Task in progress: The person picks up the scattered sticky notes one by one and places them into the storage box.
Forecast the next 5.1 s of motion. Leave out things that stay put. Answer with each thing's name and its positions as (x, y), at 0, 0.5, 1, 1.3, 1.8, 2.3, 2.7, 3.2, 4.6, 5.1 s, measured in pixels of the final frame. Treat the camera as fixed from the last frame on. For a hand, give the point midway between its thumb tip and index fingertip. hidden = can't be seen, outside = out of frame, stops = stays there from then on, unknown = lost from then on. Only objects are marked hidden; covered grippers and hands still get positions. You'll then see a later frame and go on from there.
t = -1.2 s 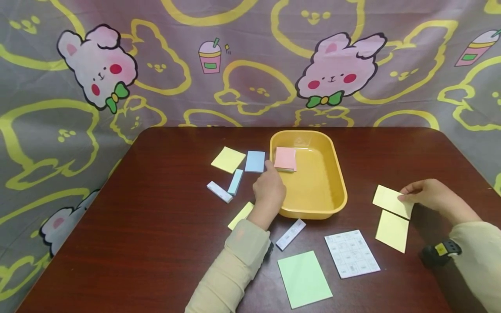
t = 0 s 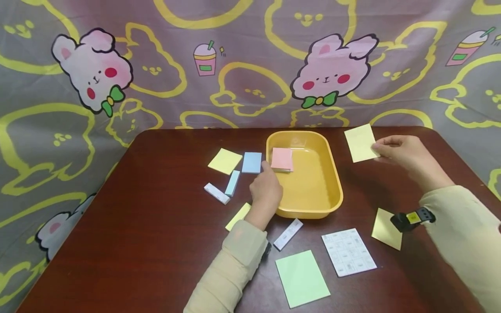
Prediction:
yellow sticky note pad: (362, 143) (321, 140) (296, 149) (294, 146) (290, 147) (285, 152) (282, 156) stops
right hand: (373, 147) (331, 143) (304, 152) (302, 150) (297, 151) (292, 155) (290, 157) (291, 163) (310, 144) (362, 173)

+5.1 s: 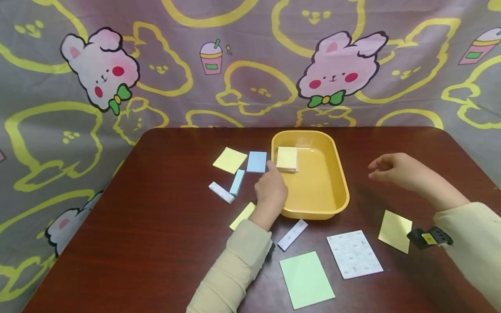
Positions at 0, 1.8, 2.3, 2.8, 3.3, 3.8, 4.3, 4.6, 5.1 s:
yellow sticky note pad: (395, 231) (400, 230) (383, 206) (366, 181) (346, 154) (312, 135) (290, 143) (284, 148) (284, 153)
right hand: (370, 174) (402, 230) unknown

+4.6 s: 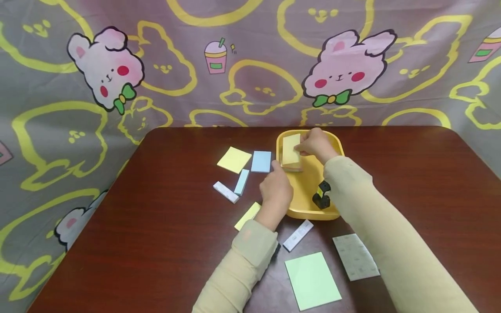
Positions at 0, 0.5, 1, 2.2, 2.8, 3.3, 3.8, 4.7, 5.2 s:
right hand: (301, 148) (299, 156) (300, 153) (301, 155) (314, 140) (358, 160) (363, 229) (366, 248) (367, 249)

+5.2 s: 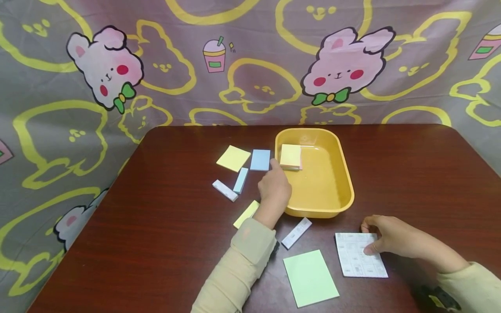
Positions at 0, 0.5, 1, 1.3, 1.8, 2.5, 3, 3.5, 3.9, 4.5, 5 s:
white patterned note pad: (361, 255) (360, 236) (353, 201) (337, 176) (319, 163) (317, 158) (314, 159) stops
right hand: (366, 246) (364, 235) (358, 197) (343, 171) (326, 153) (324, 150) (322, 163) (323, 168) stops

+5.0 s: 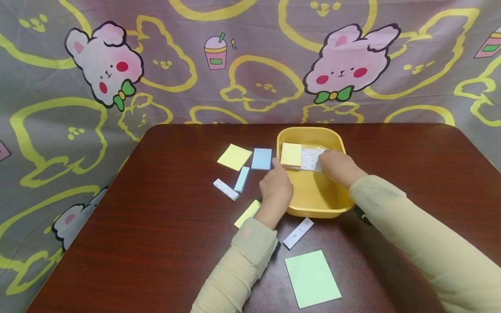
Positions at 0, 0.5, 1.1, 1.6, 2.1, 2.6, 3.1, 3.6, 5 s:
green sticky note pad: (313, 278) (313, 278) (313, 278) (313, 278) (313, 279) (313, 278) (314, 278) (316, 277) (320, 156)
right hand: (325, 168) (321, 173) (319, 229) (318, 274) (320, 275) (320, 273) (322, 276) (323, 270) (329, 144)

